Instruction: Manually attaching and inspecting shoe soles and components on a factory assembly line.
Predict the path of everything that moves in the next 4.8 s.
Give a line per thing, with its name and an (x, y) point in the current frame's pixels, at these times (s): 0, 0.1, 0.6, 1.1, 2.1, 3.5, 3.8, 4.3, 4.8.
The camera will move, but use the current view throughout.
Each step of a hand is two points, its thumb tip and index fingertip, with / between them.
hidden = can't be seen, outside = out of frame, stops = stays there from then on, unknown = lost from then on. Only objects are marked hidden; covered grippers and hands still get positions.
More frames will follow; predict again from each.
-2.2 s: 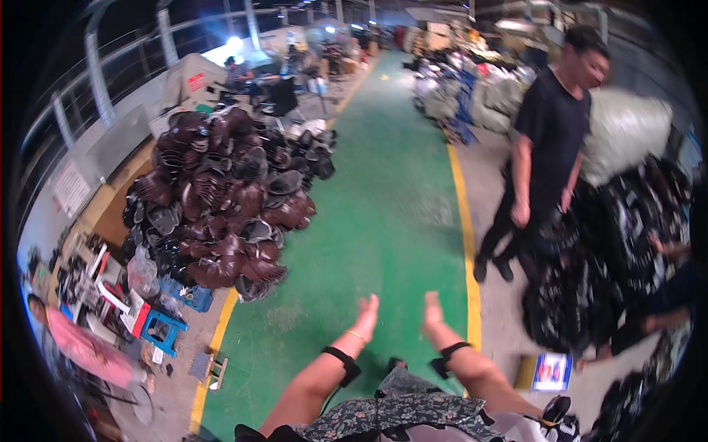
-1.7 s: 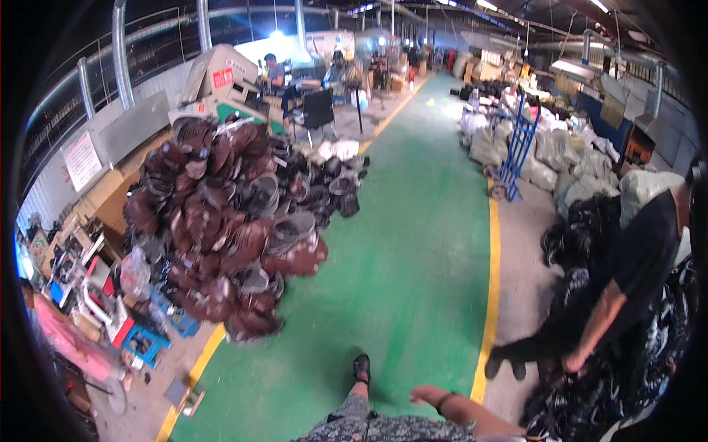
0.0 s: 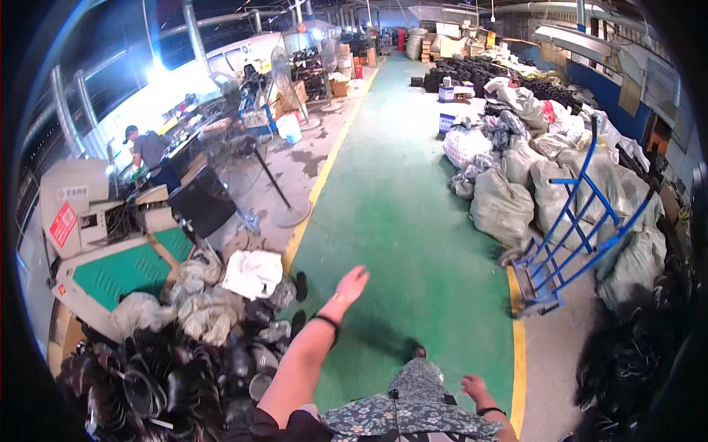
black shoe with white insole: hidden hidden hidden hidden hidden (249, 86) (250, 86) (215, 100) (220, 107)
left hand: (351, 292)/(346, 283) (398, 219)/(395, 212) (318, 307)/(319, 305) (350, 161)/(346, 164) (319, 140)/(318, 146) (221, 125)/(216, 126) (222, 129)/(217, 132) (214, 105)/(215, 105) (203, 126)/(199, 126)
right hand: (455, 382)/(455, 380) (475, 371)/(474, 370) (471, 268)/(472, 271) unknown

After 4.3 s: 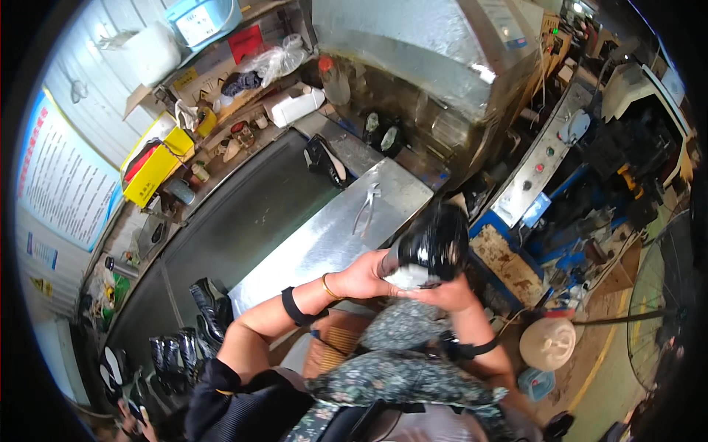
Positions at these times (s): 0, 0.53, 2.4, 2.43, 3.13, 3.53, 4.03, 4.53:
black shoe with white insole: (429, 245) (420, 175) (414, 147) (414, 147) (414, 147) hidden hidden hidden
black shoe with white insole: (325, 160) (325, 160) (391, 310) (392, 306) (380, 288) (385, 298) (382, 291) (364, 275)
left hand: (405, 297)/(413, 256) (301, 250)/(284, 234) (411, 258)/(420, 269) (412, 259)/(422, 267) (396, 256)/(401, 242) (388, 267)/(389, 247) (383, 270)/(391, 251) (363, 261)/(355, 251)
right hand: (428, 300)/(445, 229) (444, 180)/(447, 173) (399, 291)/(412, 279) (398, 287)/(410, 273) (389, 273)/(402, 258) (409, 280)/(394, 285) (392, 290)/(398, 278) (376, 272)/(391, 257)

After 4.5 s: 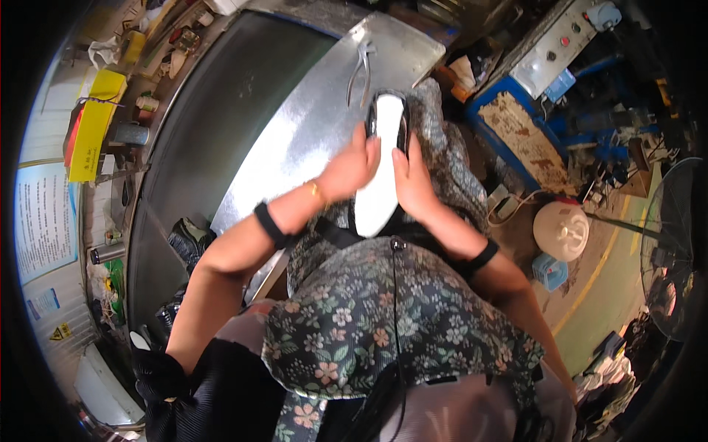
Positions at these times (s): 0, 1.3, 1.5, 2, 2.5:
black shoe with white insole: (381, 164) (522, 133) (670, 136) (667, 137) (668, 129)
left hand: (374, 144)/(359, 132) (389, 162)/(395, 146) (388, 192)/(396, 178) (401, 191)/(409, 180) (411, 186)/(418, 178)
right hand: (394, 156)/(410, 132) (521, 191)/(536, 141) (641, 163)/(665, 148) (653, 151)/(666, 131) (654, 149)/(666, 128)

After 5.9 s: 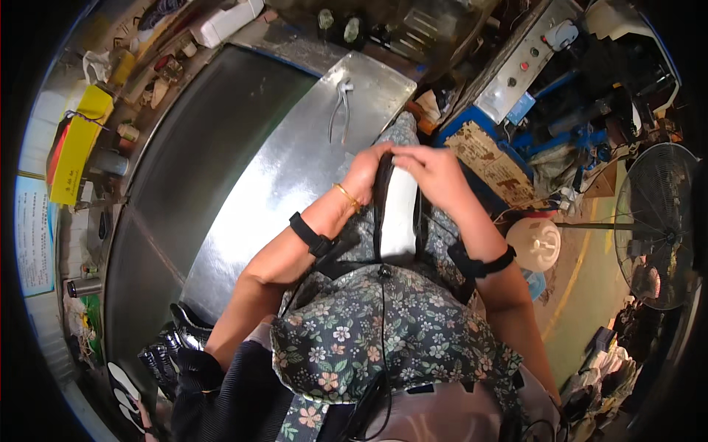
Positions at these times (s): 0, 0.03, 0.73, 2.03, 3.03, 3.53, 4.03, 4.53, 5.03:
black shoe with white insole: (398, 208) (399, 208) (393, 220) (619, 146) (619, 146) (618, 142) (433, 152) (425, 162) (399, 44)
black shoe with white insole: (398, 208) (399, 208) (397, 212) (374, 197) (365, 177) (299, 162) (295, 163) (302, 153) (286, 141)
left hand: (389, 146)/(403, 155) (390, 147)/(400, 149) (400, 180)/(397, 157) (348, 172)/(358, 171) (350, 207)/(354, 186) (314, 227)/(312, 205) (398, 117)/(416, 125) (312, 209)/(278, 171) (277, 191)/(257, 150)
right hand: (400, 161)/(398, 151) (400, 162)/(400, 149) (414, 191)/(395, 205) (381, 186)/(400, 163) (430, 106)/(425, 103) (605, 145)/(622, 146) (455, 220)/(479, 160) (480, 185)/(458, 175) (339, 124)/(352, 111)

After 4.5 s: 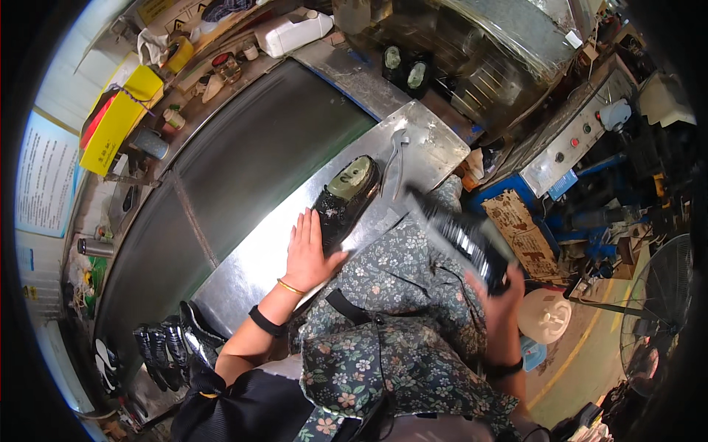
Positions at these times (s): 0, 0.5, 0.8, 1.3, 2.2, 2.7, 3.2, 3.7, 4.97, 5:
metal lasting pliers: (396, 161) (391, 155) (404, 203) (429, 319) (415, 299) (422, 303) (416, 307) (419, 325) (396, 286) (401, 264)
black shoe with white insole: (462, 240) (467, 104) stops
black shoe with white insole: (345, 201) (331, 183) (367, 269) (403, 306) (409, 296) (414, 291) (420, 294) (428, 294) (396, 296) (389, 296)
left hand: (343, 254)/(318, 211) (313, 228)/(301, 183) (349, 288)/(367, 241) (388, 322)/(403, 285) (399, 319)/(405, 285) (400, 301)/(397, 280) (395, 305)/(400, 282) (411, 304)/(405, 281) (376, 321)/(392, 281) (372, 319)/(389, 279)
right hand: (508, 264)/(489, 250) (385, 171)/(399, 160) (456, 179)/(449, 180) (443, 342)/(445, 339) (425, 307)/(427, 320) (433, 326)/(442, 318) (428, 329)/(436, 319) (438, 349)/(445, 340) (410, 298)/(424, 298) (416, 275)/(429, 279)

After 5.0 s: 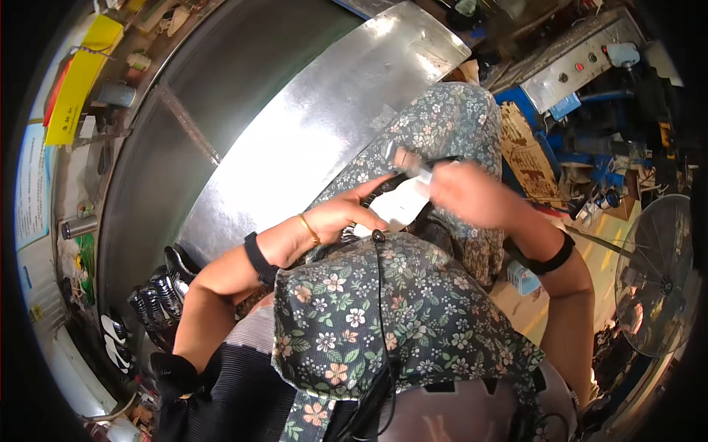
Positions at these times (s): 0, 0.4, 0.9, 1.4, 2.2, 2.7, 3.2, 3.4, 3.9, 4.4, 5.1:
metal lasting pliers: (412, 164) (408, 52) (391, 60) stops
black shoe with white insole: (403, 199) (324, 85) (450, 103) (645, 154) (655, 166) hidden hidden hidden hidden hidden hidden
black shoe with white insole: (180, 266) (180, 266) (180, 266) (180, 266) (180, 266) (180, 266) (194, 279) (182, 216) (454, 172) (480, 164) (447, 165)
left hand: (381, 230)/(394, 184) (320, 178)/(293, 97) (412, 237)/(448, 230) (372, 197)/(389, 168) (417, 203)/(431, 188) (335, 180)/(334, 161) (186, 247)/(180, 250) (173, 190)/(174, 174) (410, 155)/(451, 125) (466, 94)/(471, 100) (440, 138)/(439, 114)
right hand: (431, 176)/(443, 182) (405, 70)/(419, 58) (499, 95)/(431, 72) (632, 178)/(649, 166) (640, 163)/(655, 161) (593, 32)/(593, 5) unknown

